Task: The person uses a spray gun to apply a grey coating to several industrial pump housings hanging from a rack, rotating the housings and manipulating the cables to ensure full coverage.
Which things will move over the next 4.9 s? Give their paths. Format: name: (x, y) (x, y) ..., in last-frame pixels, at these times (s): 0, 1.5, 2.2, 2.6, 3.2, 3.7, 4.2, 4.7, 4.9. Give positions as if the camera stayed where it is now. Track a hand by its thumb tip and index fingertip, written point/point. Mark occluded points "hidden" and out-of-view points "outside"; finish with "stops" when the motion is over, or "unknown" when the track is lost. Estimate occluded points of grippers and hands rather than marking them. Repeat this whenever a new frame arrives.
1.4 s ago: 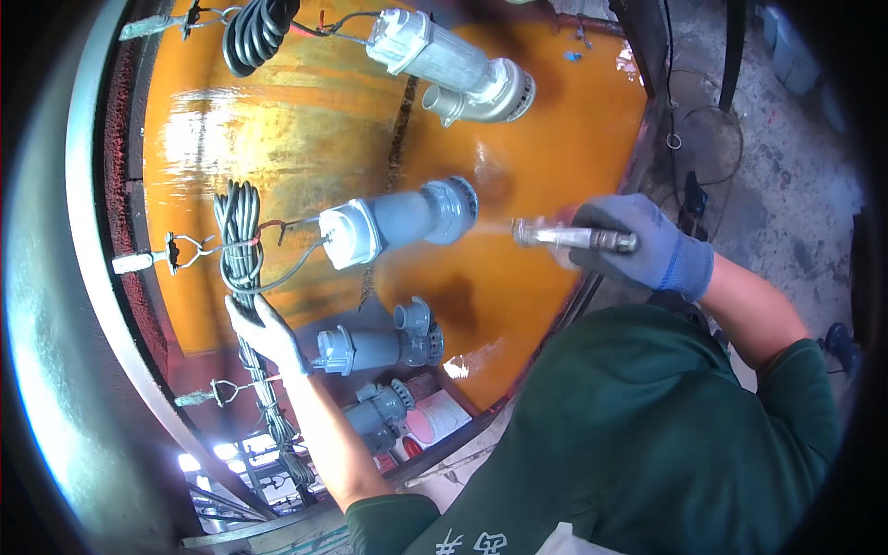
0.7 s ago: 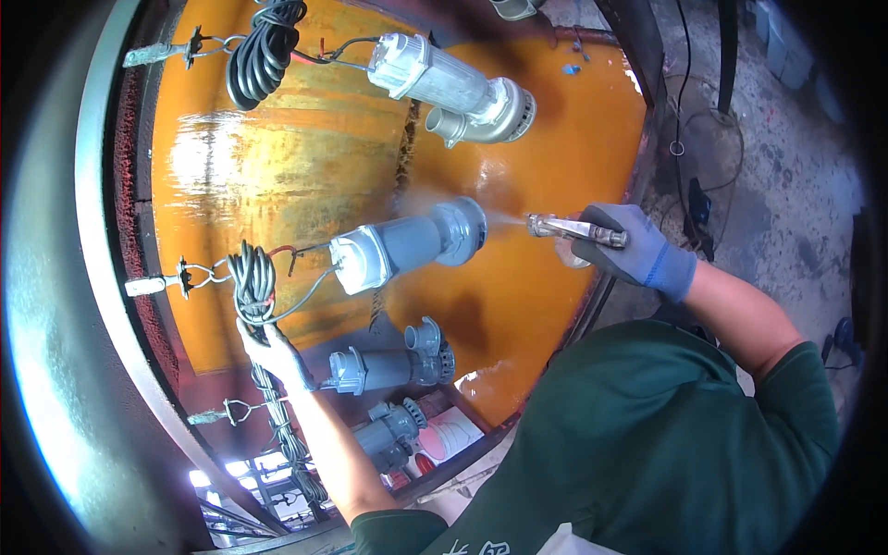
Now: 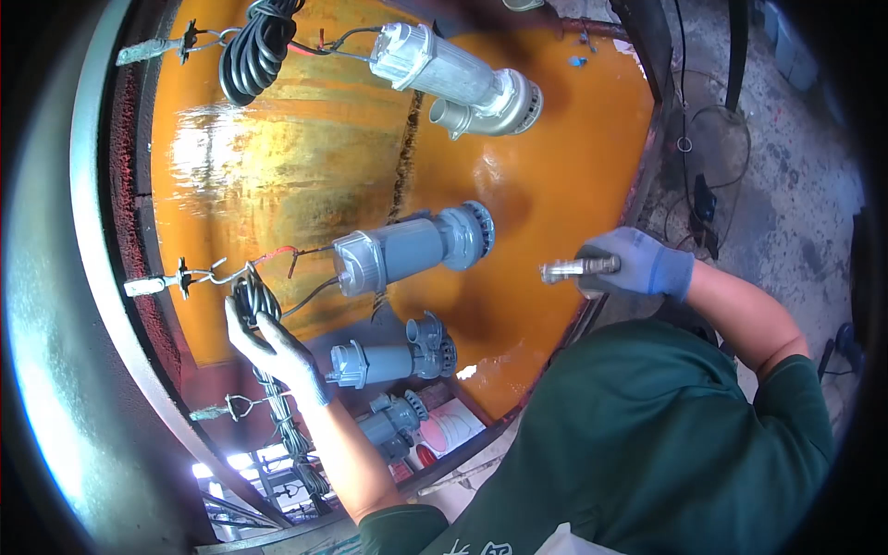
metal spray gun: (577, 269) (551, 292) (525, 315) (540, 242) (572, 266) (567, 270) (580, 278) (580, 281) (580, 263)
grey pump housing: (412, 248) (388, 258) (394, 271) (404, 266) (412, 249) (406, 248) stops
bundled black power cable: (255, 302) (252, 291) (253, 291) (251, 267) (249, 223) (247, 223) (247, 219) (246, 212) (248, 208)
left hand: (257, 311)/(228, 299) (268, 339)/(256, 337) (268, 337)/(254, 334) (254, 329)/(244, 331) (253, 299)/(243, 293) (251, 301)/(238, 293) (252, 295)/(237, 288) (251, 290)/(230, 285) (245, 306)/(236, 306)
right hand: (587, 277)/(591, 264) (562, 302)/(558, 281) (538, 329)/(543, 307) (544, 274)/(548, 255) (581, 269)/(589, 255) (579, 288)/(579, 265) (590, 289)/(594, 272) (592, 288)/(599, 268) (588, 283)/(588, 260)

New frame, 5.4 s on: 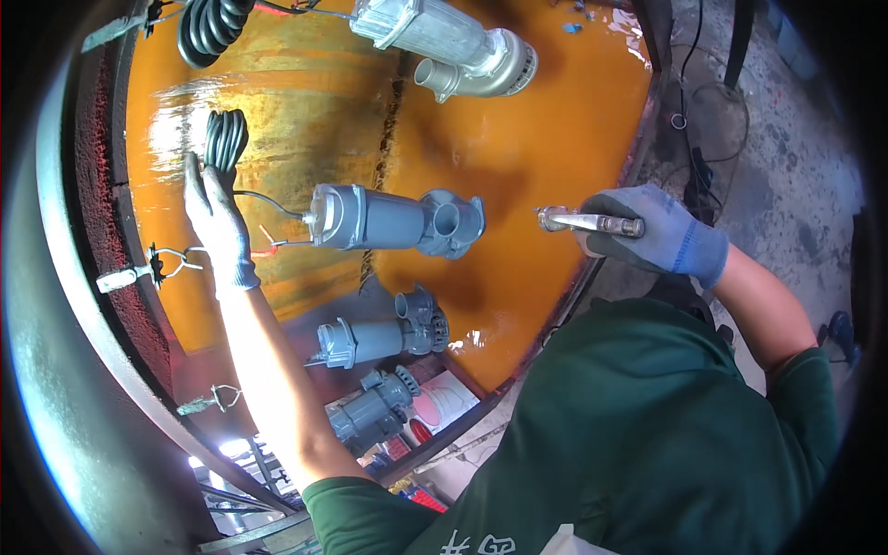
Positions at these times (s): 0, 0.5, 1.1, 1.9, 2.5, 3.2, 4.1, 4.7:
metal spray gun: (586, 222) (567, 214) (576, 227) (530, 242) (505, 139) (498, 190) (398, 171) (309, 118)
grey pump housing: (394, 221) (396, 218) (389, 212) (372, 233) (336, 252) (355, 235) (346, 251) (346, 251)
bundled black power cable: (223, 155) (228, 152) (228, 158) (239, 170) (231, 240) (227, 260) (218, 287) (218, 287)
left hand: (210, 170)/(196, 155) (221, 173)/(207, 158) (227, 180)/(208, 164) (229, 210)/(207, 191) (220, 292)/(214, 259) (274, 352)/(248, 343) (505, 352)/(505, 349) (568, 382)/(570, 382)
right hand: (594, 245)/(595, 221) (570, 240)/(577, 228) (587, 240)/(592, 219) (540, 248)/(552, 231) (509, 178)/(514, 153) (515, 240)/(525, 203) (436, 216)/(437, 178) (333, 160)/(320, 103)

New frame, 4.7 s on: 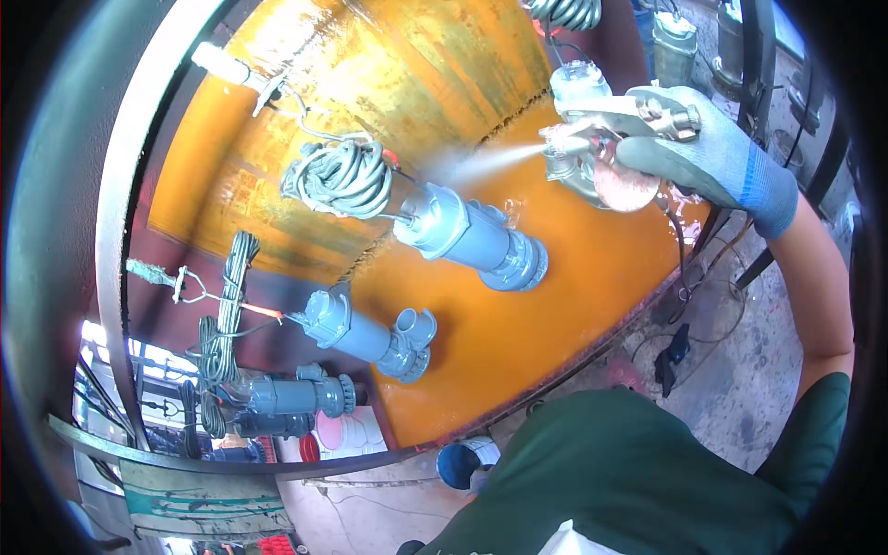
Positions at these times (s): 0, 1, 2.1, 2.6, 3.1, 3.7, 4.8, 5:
metal spray gun: (613, 139) (600, 129) (557, 133) (622, 187) (657, 231) (638, 269) (437, 288) (410, 285)
grey pump housing: (472, 239) (453, 249) (463, 235) (463, 235) (463, 235) (459, 251) (346, 300) (346, 300)
bundled black power cable: (340, 178) (316, 163) (400, 116) (400, 116) (400, 116) (405, 125) (267, 204) (267, 204)
left hand: (497, 466)/(497, 468) (324, 248)/(285, 229) (509, 458)/(509, 461) (504, 460)/(504, 465) (411, 317)/(388, 289) (397, 212)/(387, 165) (489, 448)/(486, 449) (490, 438)/(493, 437)
right hand: (625, 177)/(610, 135) (605, 160)/(600, 136) (580, 156)/(556, 117) (626, 209)/(622, 192) (660, 257)/(650, 241) (634, 294)/(632, 274) (447, 317)/(441, 254) (424, 333)/(428, 286)

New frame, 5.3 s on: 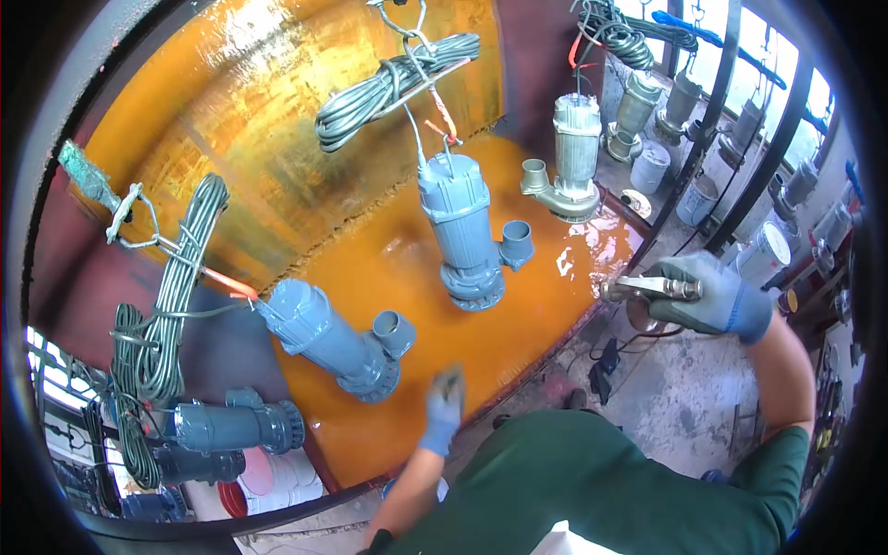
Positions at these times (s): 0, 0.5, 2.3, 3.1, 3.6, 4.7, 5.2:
metal spray gun: (641, 290) (650, 280) (665, 239) (637, 250) (649, 262) (650, 242) (654, 281)
grey pump housing: (463, 230) (523, 221) (490, 223) (496, 223) (499, 225) (476, 228) (476, 228)
bundled black power cable: (394, 86) (388, 96) (422, 100) (438, 107) (450, 113) (404, 94) (404, 94)
left hand: (456, 384)/(453, 370) (334, 146)/(304, 127) (303, 158)/(291, 143) (375, 201)/(363, 165) (430, 209)/(399, 153) (446, 410)/(444, 401) (443, 468)/(443, 467)
right hand: (654, 312)/(655, 298) (660, 300)/(653, 291) (674, 281)/(682, 253) (652, 285)/(662, 250) (658, 276)/(663, 247) (664, 280)/(663, 255) (654, 301)/(652, 276)

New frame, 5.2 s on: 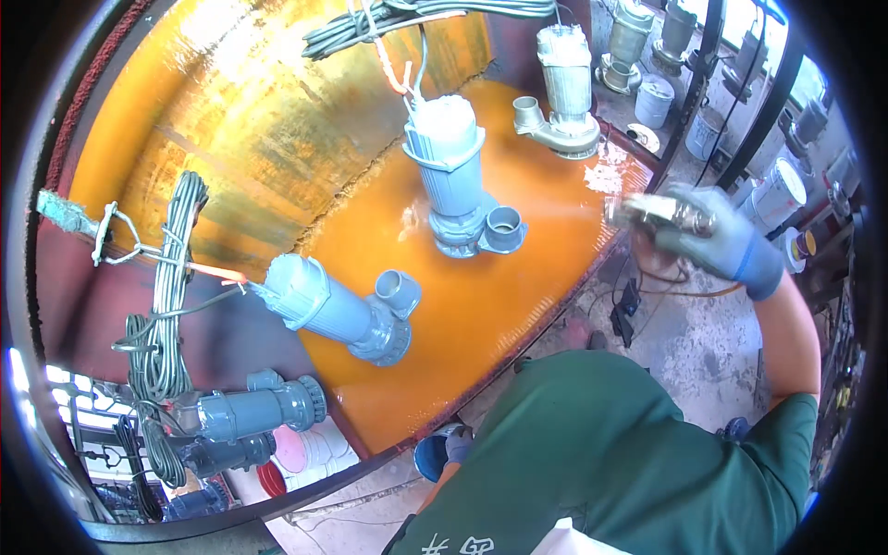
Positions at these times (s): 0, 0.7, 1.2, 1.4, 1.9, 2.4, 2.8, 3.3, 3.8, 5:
metal spray gun: (658, 216) (653, 310) (662, 343) (664, 351) hidden hidden hidden hidden (605, 350) (275, 368)
left hand: (467, 428)/(467, 427) (467, 427)/(465, 427) (490, 466)/(476, 461) (484, 481)/(483, 482) (381, 541)/(363, 550) outside outside outside (387, 529)/(385, 521) (538, 515)/(534, 514)
right hand: (661, 240)/(655, 211) (650, 320)/(650, 310) (663, 375)/(665, 362) (659, 368)/(659, 357) (651, 340)/(648, 325) (576, 332)/(568, 313) (535, 343)/(524, 320) (557, 341)/(547, 316) (602, 356)/(602, 346) (285, 373)/(291, 352)

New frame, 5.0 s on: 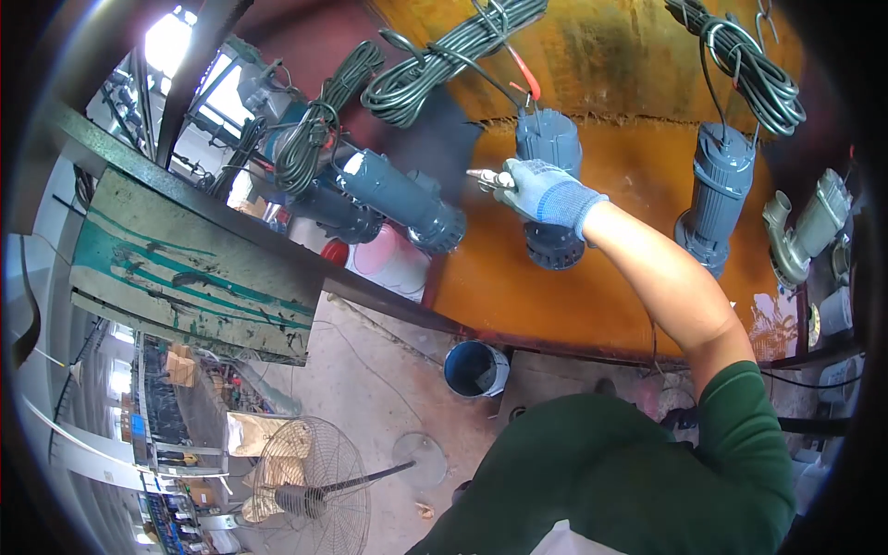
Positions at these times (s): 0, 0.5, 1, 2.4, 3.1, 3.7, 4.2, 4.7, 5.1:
metal spray gun: (490, 180) (561, 298) (674, 466) (689, 486) (689, 488) (728, 518) (759, 414) (810, 375) (819, 368)
left hand: (478, 480)/(476, 476) (476, 462)/(472, 455) (472, 433)/(469, 422) (550, 411)/(542, 398) (578, 402)/(575, 401) (550, 417)/(550, 414) (601, 377)/(598, 375) (817, 253)/(830, 232) (829, 226)/(834, 205)
right hand: (496, 191)/(514, 182) (576, 309)/(575, 298) (665, 475)/(669, 476) (680, 493)/(683, 489) (684, 497)/(686, 494) (723, 530)/(725, 525) (754, 425)/(756, 419) (807, 385)/(810, 379) (815, 379)/(816, 375)

